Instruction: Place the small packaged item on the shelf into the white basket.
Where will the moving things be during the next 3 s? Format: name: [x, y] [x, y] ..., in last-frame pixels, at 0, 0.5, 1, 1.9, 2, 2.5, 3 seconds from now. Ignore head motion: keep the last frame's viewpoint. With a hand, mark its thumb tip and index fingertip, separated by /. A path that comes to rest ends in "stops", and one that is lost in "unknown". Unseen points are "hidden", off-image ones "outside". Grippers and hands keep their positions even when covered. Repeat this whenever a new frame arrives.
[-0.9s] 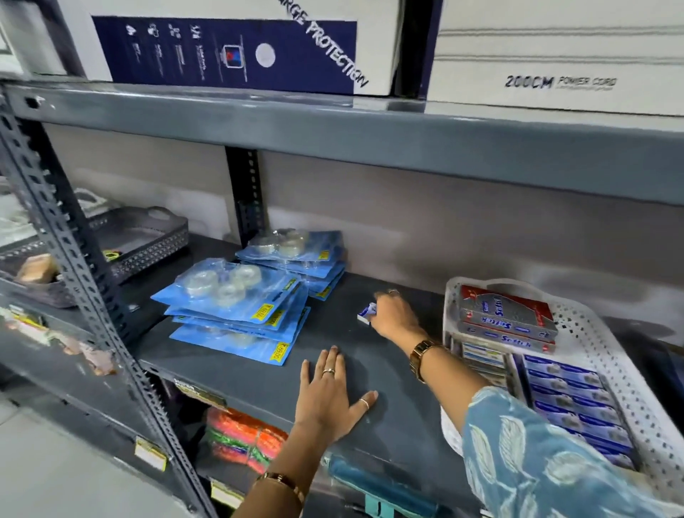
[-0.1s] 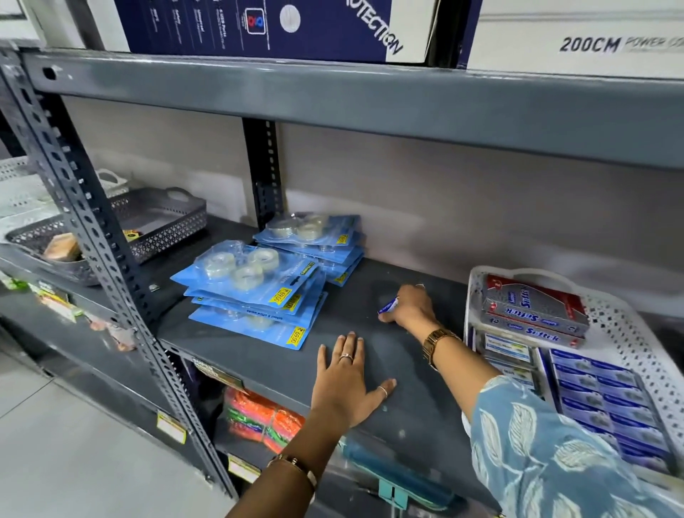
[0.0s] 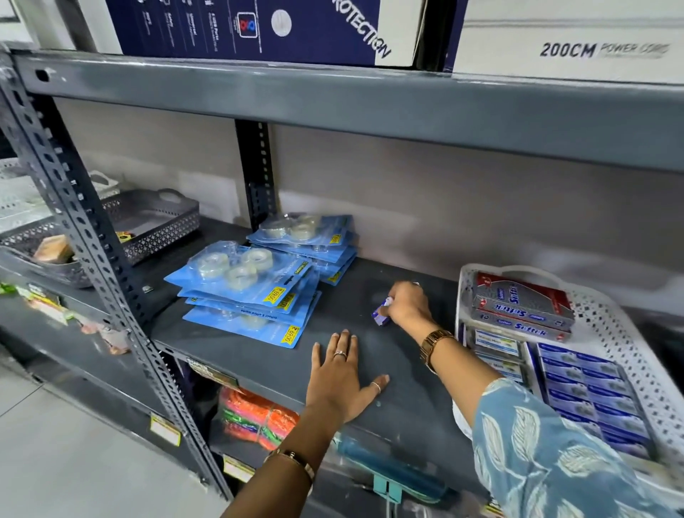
small blue and white packet: [382, 313] [451, 319] [622, 414] hidden hidden hidden hidden
carton of blue and white packets: [591, 397] [591, 397] [591, 397] [591, 397] [591, 397] [588, 397] [569, 375]
left hand: [384, 372]/[352, 330] [384, 370]/[360, 337] [437, 408]/[419, 372] [437, 386]/[426, 352] [455, 372]/[444, 337] [494, 404]/[495, 374] [488, 390]/[491, 351]
right hand: [380, 310]/[391, 300] [452, 318]/[463, 309] [648, 414]/[648, 410] [634, 433]/[624, 427] [623, 434]/[608, 405] [627, 454]/[604, 397] [610, 422]/[579, 383]

